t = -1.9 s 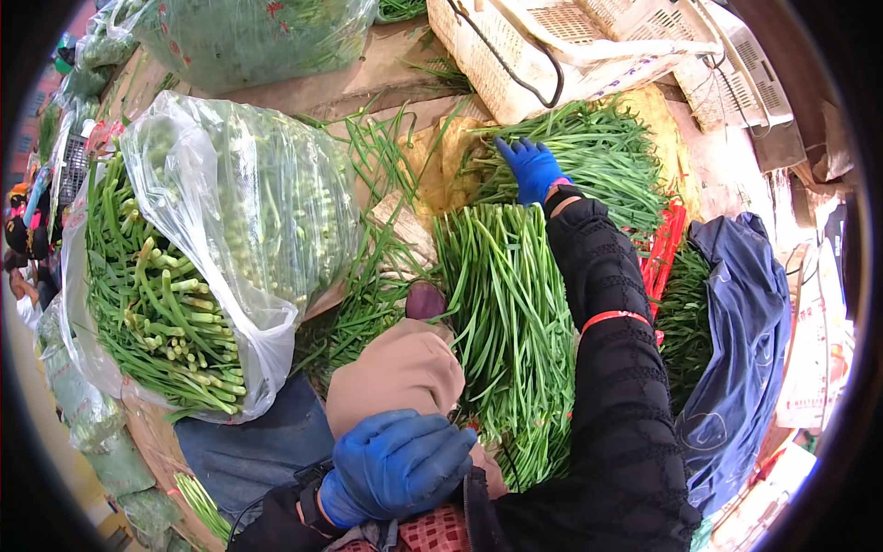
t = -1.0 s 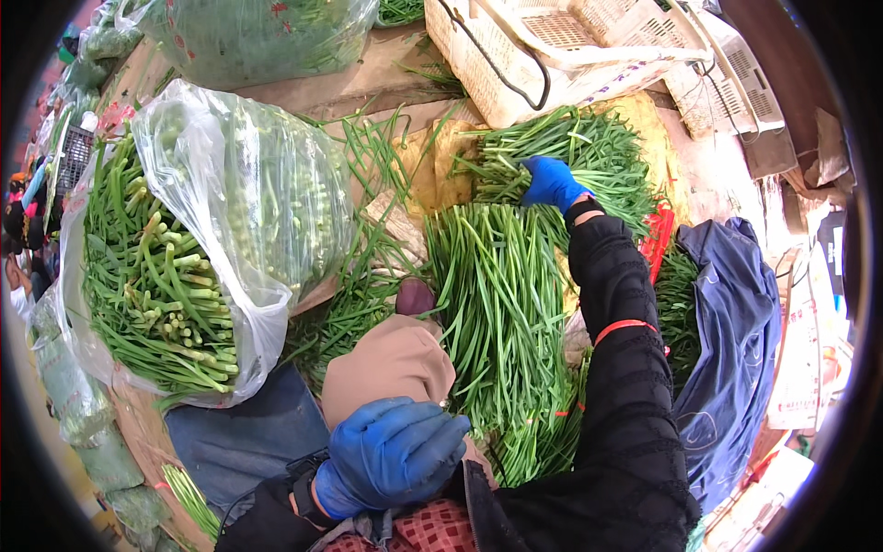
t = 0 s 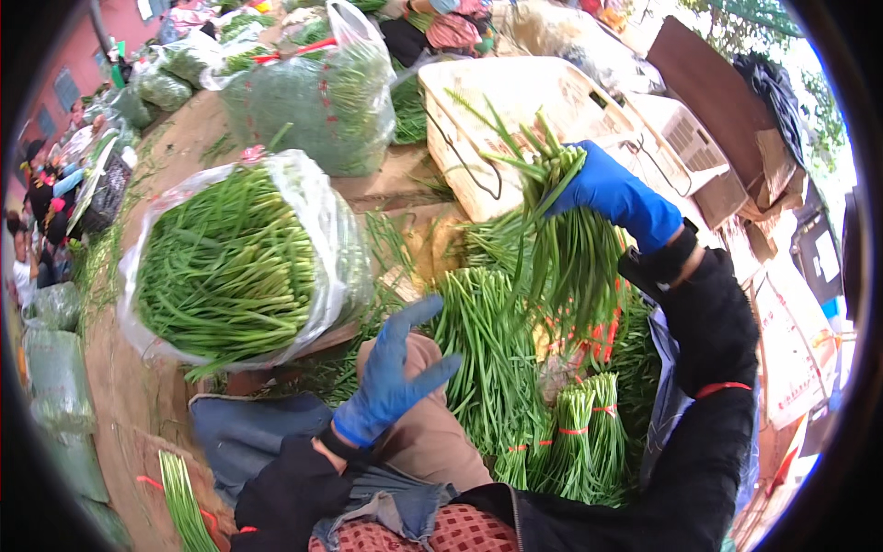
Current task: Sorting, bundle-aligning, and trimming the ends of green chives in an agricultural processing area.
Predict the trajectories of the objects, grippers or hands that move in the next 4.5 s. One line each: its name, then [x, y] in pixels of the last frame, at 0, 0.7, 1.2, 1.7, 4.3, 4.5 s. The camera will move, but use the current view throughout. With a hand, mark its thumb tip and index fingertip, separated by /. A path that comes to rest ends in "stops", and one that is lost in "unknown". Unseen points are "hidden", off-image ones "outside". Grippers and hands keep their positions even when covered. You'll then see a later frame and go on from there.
bunch of green chives: [568, 232] [308, 482] [327, 465] [296, 481] [326, 484] [308, 482]
few loose chive leaves: hidden hidden hidden hidden [340, 143] [287, 423]
left hand: [455, 357]/[433, 303] [267, 463]/[267, 445] [278, 459]/[274, 428] [255, 484]/[250, 456] [273, 482]/[288, 440] [252, 470]/[266, 435]
right hand: [546, 209]/[537, 188] [247, 459]/[217, 409] [164, 431]/[178, 386] [191, 426]/[189, 418] unknown

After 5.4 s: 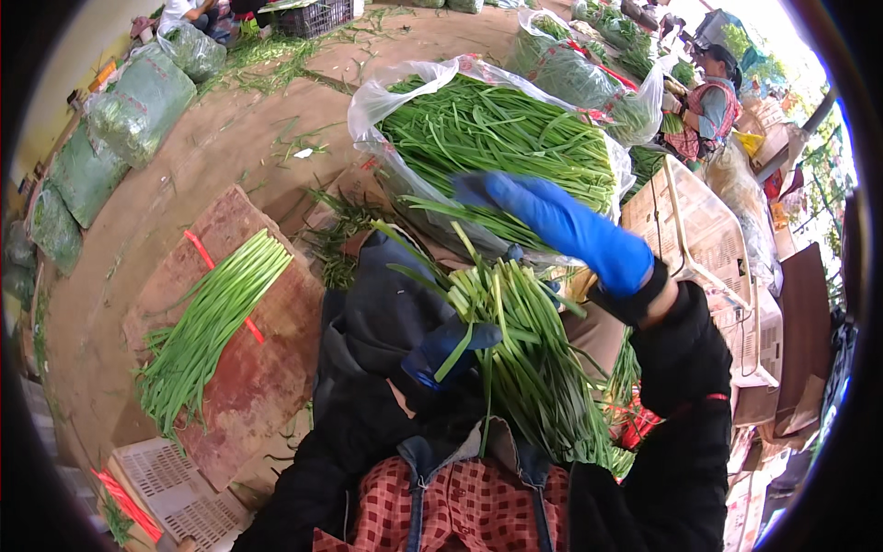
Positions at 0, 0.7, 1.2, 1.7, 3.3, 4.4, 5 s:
bunch of green chives: [531, 359] [529, 373] [532, 372] [526, 381] [429, 358] [450, 388] [459, 382]
left hand: [491, 324]/[501, 323] [471, 331]/[489, 314] [512, 326]/[518, 279] [483, 322]/[489, 269] [406, 334]/[391, 290] [393, 358]/[391, 305] [393, 351]/[405, 324]
right hand: [499, 184]/[462, 182] [441, 244]/[447, 260] [530, 325]/[539, 335] [586, 302]/[555, 297] [465, 302]/[452, 288] [482, 267]/[474, 255] [406, 322]/[402, 309]

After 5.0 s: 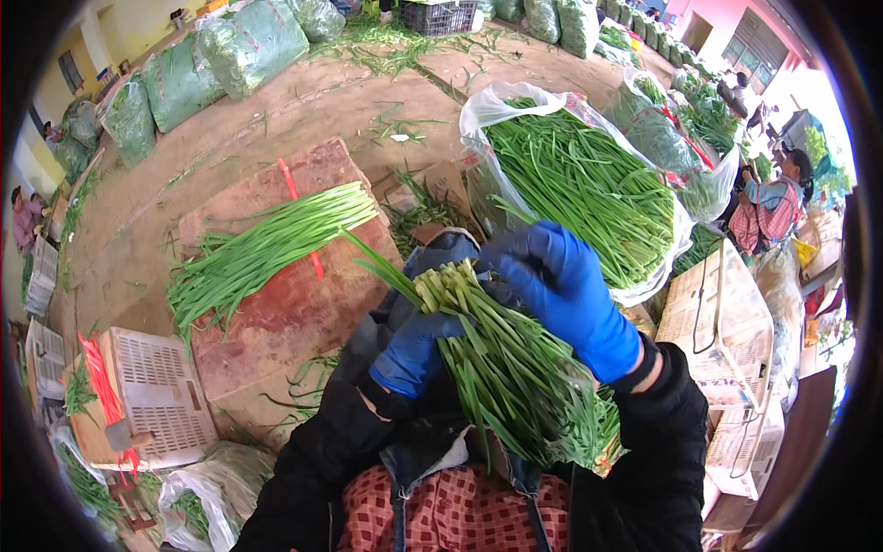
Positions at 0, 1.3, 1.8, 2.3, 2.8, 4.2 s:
bunch of green chives: [504, 362] [499, 341] [531, 346] [510, 357] [508, 357] [523, 378]
left hand: [458, 313]/[475, 295] [488, 280]/[490, 265] [494, 296]/[507, 245] [474, 294]/[492, 255] [477, 296]/[485, 259] [509, 327]/[525, 284]
right hand: [492, 279]/[492, 268] [481, 373]/[514, 259] [516, 374]/[495, 323] [515, 303]/[515, 286] [518, 282]/[524, 274] [681, 35]/[672, 36]

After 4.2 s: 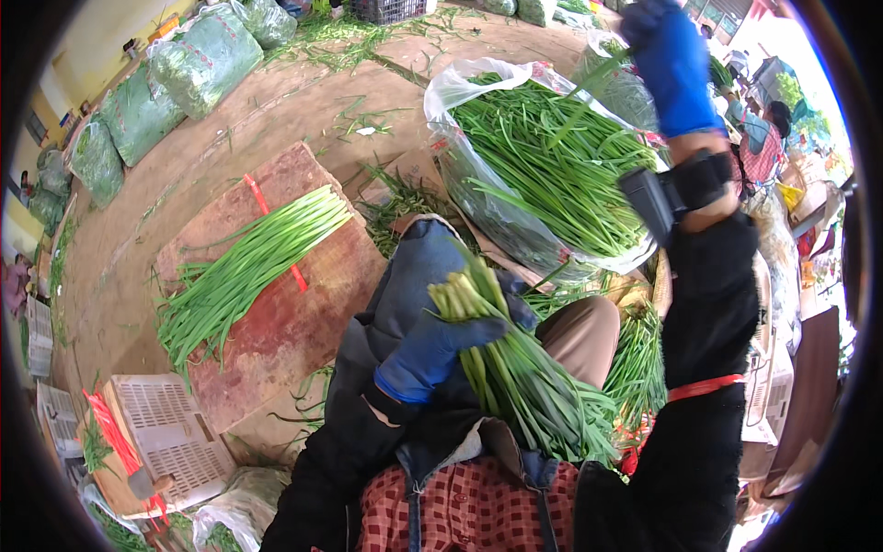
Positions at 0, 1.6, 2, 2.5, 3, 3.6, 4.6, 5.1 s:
bunch of green chives: [521, 370] [383, 226] [397, 271] [482, 151] [354, 257] [349, 335] [331, 319] [358, 341]
thick chive stalk: hidden hidden hidden hidden hidden [335, 271] [337, 169] [357, 134]
left hand: [498, 321]/[508, 272] [413, 266]/[418, 240] [428, 226]/[438, 247] [348, 202]/[365, 191] [389, 284]/[388, 243] [327, 322]/[335, 295] [360, 333]/[361, 299] [299, 313]/[317, 293]
right hand: outside [521, 235]/[524, 199] [485, 247]/[470, 198] [528, 223]/[517, 187] [461, 281]/[459, 220] [417, 270]/[395, 266] [334, 94]/[273, 127] outside/[278, 21]

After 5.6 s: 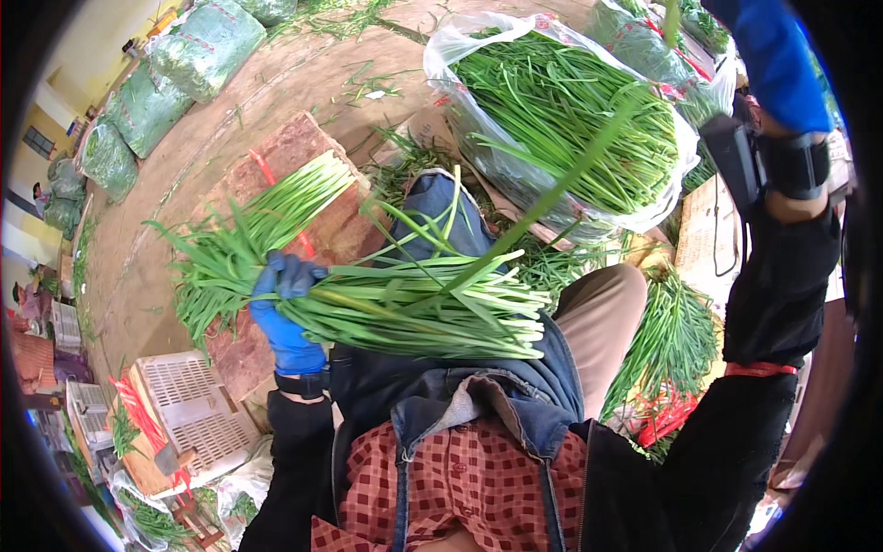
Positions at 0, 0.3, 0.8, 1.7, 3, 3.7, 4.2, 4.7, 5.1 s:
bunch of green chives: [366, 301] [359, 306] [354, 290] [340, 178] [334, 263] [337, 264] [339, 274] [278, 263] [307, 275]
thick chive stalk: [573, 25] [621, 27] hidden hidden hidden hidden hidden hidden hidden
left hand: [270, 263]/[275, 265] [249, 272]/[256, 273] [259, 249]/[261, 247] [410, 186]/[393, 141] [248, 256]/[239, 231] [260, 246]/[252, 221] [254, 266]/[245, 241] [289, 261]/[287, 234] [274, 277]/[270, 250]

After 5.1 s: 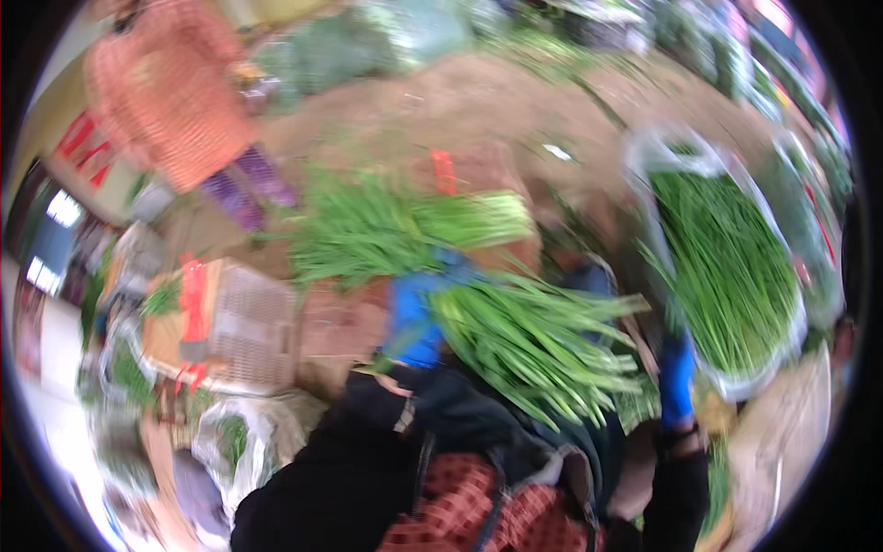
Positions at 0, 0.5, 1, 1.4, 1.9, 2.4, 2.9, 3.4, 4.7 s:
bunch of green chives: [469, 297] [494, 322] [487, 322] [492, 322] [492, 322] [490, 325] [491, 322] [499, 310] [491, 312]
left hand: [439, 281]/[446, 256] [421, 276]/[419, 255] [411, 277]/[411, 252] [421, 275]/[422, 251] [429, 272]/[432, 252] [428, 274]/[431, 252] [431, 253]/[447, 239] [434, 243]/[451, 234] [417, 250]/[412, 237]
right hand: [666, 337]/[670, 321] [622, 341]/[606, 341] [637, 331]/[638, 333] [598, 334]/[600, 322] [638, 318]/[633, 319] [649, 322]/[636, 327] [653, 304]/[640, 307] [634, 330]/[618, 329] [620, 319]/[612, 313]

